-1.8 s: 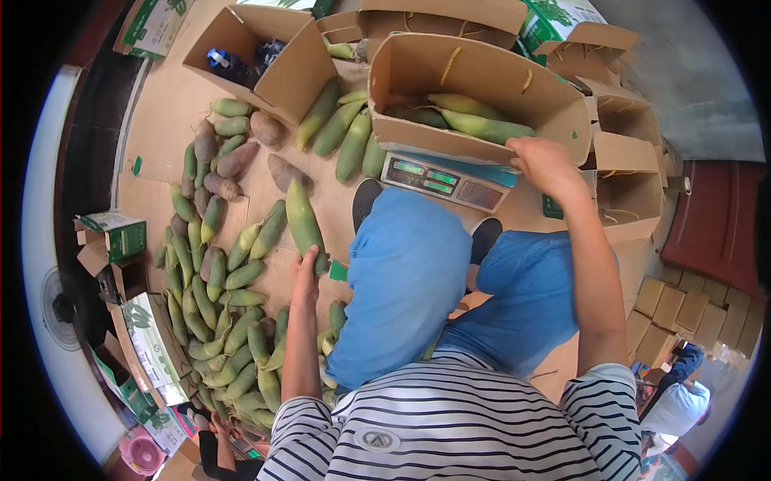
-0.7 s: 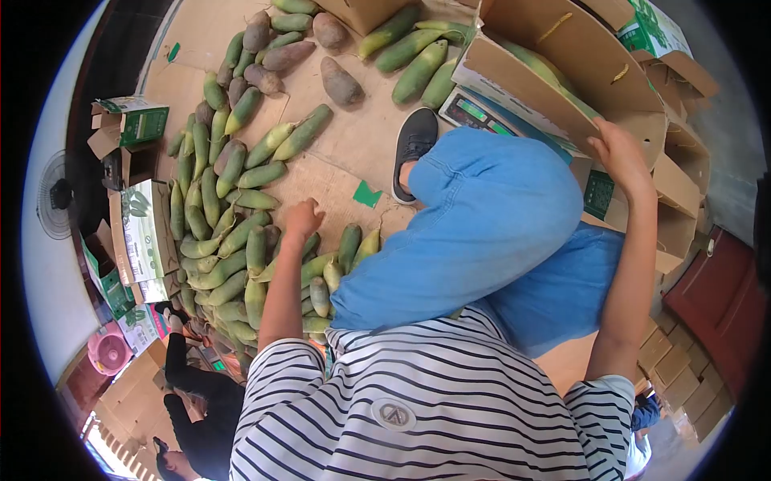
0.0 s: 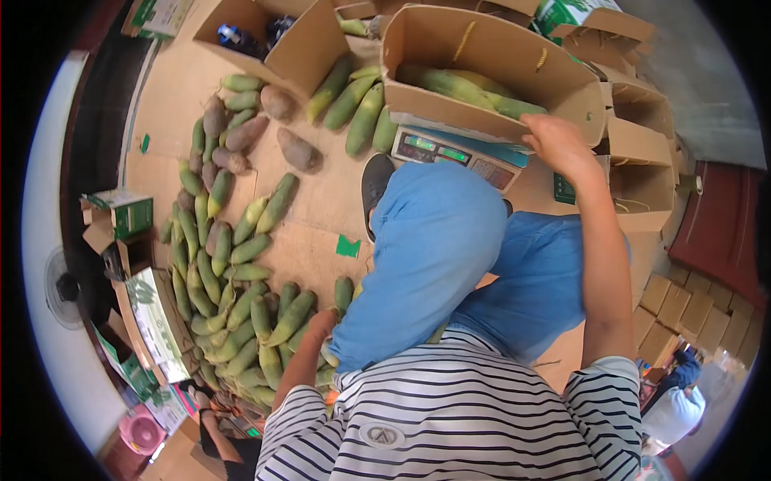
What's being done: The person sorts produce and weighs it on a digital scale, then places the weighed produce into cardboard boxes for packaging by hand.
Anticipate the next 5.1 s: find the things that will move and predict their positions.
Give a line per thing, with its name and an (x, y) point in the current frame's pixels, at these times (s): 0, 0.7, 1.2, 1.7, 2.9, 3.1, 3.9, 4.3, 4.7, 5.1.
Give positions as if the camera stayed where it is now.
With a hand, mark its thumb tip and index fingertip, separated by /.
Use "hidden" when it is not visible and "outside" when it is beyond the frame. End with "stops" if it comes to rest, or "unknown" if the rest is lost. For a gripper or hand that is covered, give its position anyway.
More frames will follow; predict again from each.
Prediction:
cardboard box with yellow handles: (492, 82) (503, 80) (500, 77) (507, 86) (509, 85) (508, 86) (507, 86) (507, 85) stops
cardboard box with yellow handles: (636, 180) (636, 180) (636, 180) (636, 180) (636, 180) (636, 180) (635, 219) (636, 201) (634, 184) (646, 189)
green radish: (328, 349) (347, 81) (496, 78) stops
left hand: (341, 329)/(335, 316) (309, 128)/(275, 69) (370, 209)/(365, 192) (294, 181)/(288, 151) (482, 125)/(482, 107) (483, 125)/(483, 108) (488, 131)/(491, 109) (493, 132)/(496, 109) (495, 135)/(497, 114) (489, 128)/(493, 112)
right hand: (528, 138)/(531, 128) (532, 138)/(531, 132) (533, 137)/(530, 131) (526, 113)/(532, 94) (672, 135)/(671, 121) (659, 184)/(666, 182) (624, 253)/(618, 249) (630, 230)/(623, 233) (640, 210)/(628, 215) (658, 189)/(663, 181)

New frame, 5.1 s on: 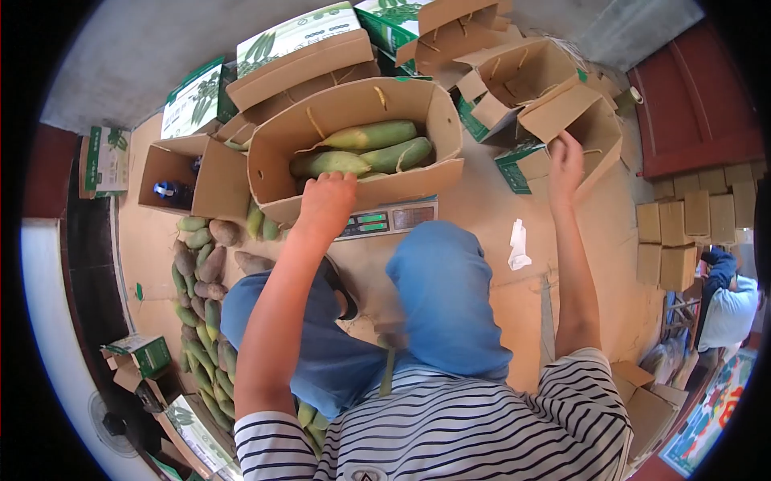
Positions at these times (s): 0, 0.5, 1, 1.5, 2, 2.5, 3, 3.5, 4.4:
cardboard box with yellow handles: (355, 147) (348, 146) (485, 204) (563, 313) (580, 315) stops
cardboard box with yellow handles: (564, 144) (573, 147) (573, 147) (573, 147) (573, 147) (573, 148) (544, 205) (531, 209) (368, 155)
left hand: (349, 201)/(345, 187) (342, 194)/(349, 187) (468, 256)/(471, 254) (522, 286)/(531, 281) (432, 212)/(428, 201) (418, 212)/(412, 205) (412, 214)/(405, 206) (372, 188)/(363, 174) (303, 137)/(294, 123)
right hand: (557, 145)/(560, 132) (371, 105)/(372, 94) (527, 188)/(535, 181) (592, 335)/(593, 336) (620, 311)/(622, 307) (549, 195)/(554, 193) (509, 259)/(515, 231) (541, 244)/(546, 238) (378, 196)/(376, 172)

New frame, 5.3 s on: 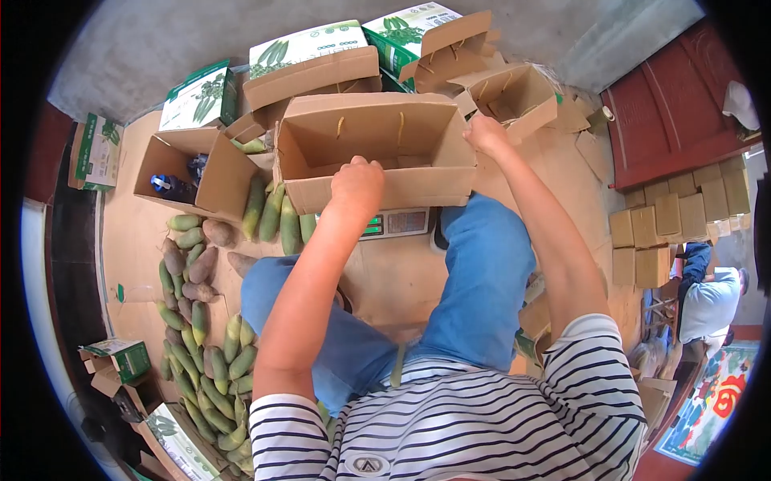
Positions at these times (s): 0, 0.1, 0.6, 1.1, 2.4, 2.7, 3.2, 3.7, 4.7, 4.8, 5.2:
cardboard box with yellow handles: (376, 150) (380, 148) (401, 144) (411, 136) (306, 195) (311, 179) (361, 150) (369, 152) (359, 152) (364, 149) (375, 147)
green radish: hidden hidden hidden hidden (296, 423) (300, 425) (262, 238) (372, 168) hidden hidden hidden
green radish: hidden hidden hidden hidden (317, 407) (317, 407) (317, 407) (317, 407) (313, 387) (291, 362) (308, 172)
left hand: (362, 188)/(366, 175) (362, 192)/(367, 178) (370, 189)/(365, 178) (370, 170)/(357, 146) (309, 411)/(291, 403) (313, 417)/(293, 410) (277, 275)/(246, 254) (288, 232)/(278, 214) (316, 403)/(300, 407) (297, 379)/(279, 384) (288, 227)/(257, 198)
right hand: (466, 134)/(475, 136) (466, 137)/(475, 142) (463, 124)/(469, 115) (390, 181)/(387, 179) (376, 185)/(372, 174) (379, 184)/(372, 172) (386, 180)/(386, 172) (388, 178)/(390, 176) stops

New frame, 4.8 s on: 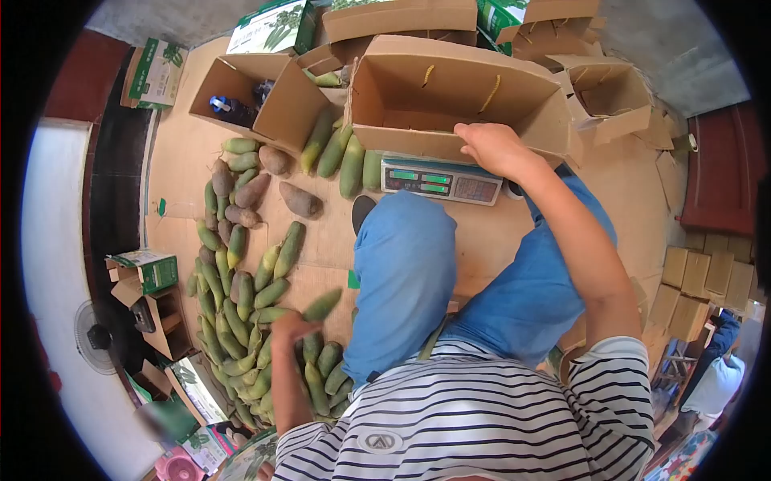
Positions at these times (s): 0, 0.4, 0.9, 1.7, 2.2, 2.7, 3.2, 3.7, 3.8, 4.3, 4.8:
cardboard box with yellow handles: (458, 102) (466, 103) (434, 123) (429, 121) (434, 115) (451, 105) (462, 106) (461, 111) (462, 111) (476, 113) (484, 112)
green radish: (319, 308) (386, 113) hidden hidden hidden hidden hidden hidden hidden hidden hidden
green radish: (359, 326) (359, 326) (359, 326) (360, 326) (363, 323) (293, 192) (467, 132) stops
green radish: hidden hidden hidden hidden hidden hidden hidden hidden hidden (305, 299) (299, 92)
left hand: (321, 327)/(301, 327) (350, 173)/(318, 133) (344, 321)/(331, 315) (363, 324)/(348, 316) (365, 322)/(350, 312) (277, 211)/(243, 203) (353, 285)/(344, 274) (362, 362)/(357, 354) (362, 361)/(358, 353) (327, 300)/(322, 284) (326, 138)/(299, 106)
right hand: (467, 147)/(472, 141) (468, 146)/(470, 141) (462, 146)/(459, 133) (461, 144)/(456, 124) (459, 146)/(458, 131) (465, 147)/(468, 137) (467, 146)/(468, 135) (465, 148)/(468, 137) (465, 150)/(467, 139) stops

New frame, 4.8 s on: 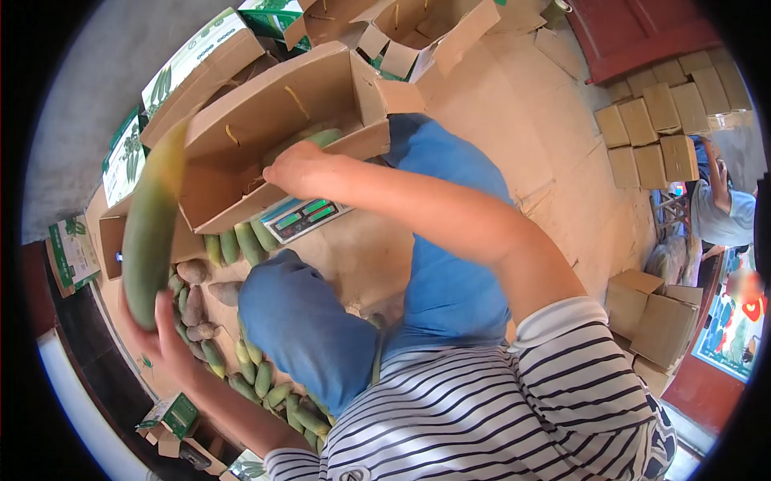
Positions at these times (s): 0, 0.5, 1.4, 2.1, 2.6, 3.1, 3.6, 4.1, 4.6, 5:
cardboard box with yellow handles: (283, 138) (284, 131) (285, 125) (284, 119) (283, 120) (277, 122) (246, 163) (227, 176) (236, 160) (248, 160)
cardboard box with yellow handles: (424, 26) (424, 26) (429, 17) (456, 36) (445, 32) (410, 20) (417, 17) stops
green radish: (153, 226) (237, 199) (237, 199) (237, 199) (237, 199) (237, 199) (237, 199) (237, 199) hidden hidden
green radish: hidden hidden hidden hidden hidden hidden hidden (224, 349) (224, 349) (287, 317)
left hand: (154, 292)/(130, 277) (245, 226)/(230, 190) (309, 193)/(296, 167) (309, 189)/(298, 158) (307, 190)/(295, 159) (307, 190)/(295, 161) (315, 201)/(312, 180) (353, 218)/(351, 194) (269, 229)/(261, 198) (263, 311)/(257, 317)
right hand: (284, 180)/(282, 179) (282, 183)/(282, 184) (442, 38)/(443, 38) (458, 84)/(455, 78) (457, 71)/(454, 67) (421, 46)/(432, 37) (417, 59)/(402, 52) (262, 164)/(257, 141) (302, 170)/(296, 158) (297, 172)/(298, 156)

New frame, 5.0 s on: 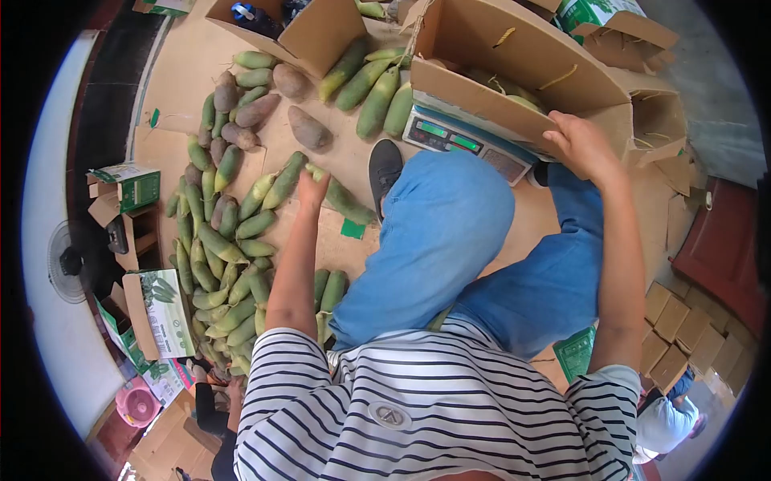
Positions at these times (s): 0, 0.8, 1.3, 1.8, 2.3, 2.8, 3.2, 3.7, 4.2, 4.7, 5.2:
cardboard box with yellow handles: (518, 75) (548, 89) (565, 98) (561, 94) (563, 93) (564, 85) (556, 81) (557, 80) (559, 79) (529, 85) (500, 89)
cardboard box with yellow handles: (578, 355) (578, 355) (578, 355) (614, 316) (643, 273) (671, 188) (717, 205) (668, 181) stops
green radish: (342, 197) (262, 62) (507, 81) (507, 81) (507, 81) (507, 81) (507, 81) (507, 81) (507, 81) hidden hidden
left hand: (329, 174)/(315, 173) (408, 58)/(363, 20) (511, 126)/(515, 97) (511, 113)/(507, 96) (510, 111)/(508, 95) (511, 107)/(513, 89) (504, 105)/(502, 91) (506, 104)/(507, 90) (508, 104)/(511, 88) (494, 112)/(503, 89) (338, 281)/(335, 274)
right hand: (549, 133)/(555, 122) (550, 140)/(553, 134) (552, 136)/(547, 133) (617, 320)/(636, 329) (640, 277)/(644, 275) (650, 166)/(658, 173) (677, 163)/(679, 143) (630, 199)/(636, 195) (643, 197)/(646, 197) (539, 137)/(542, 103) (535, 123)/(537, 108)

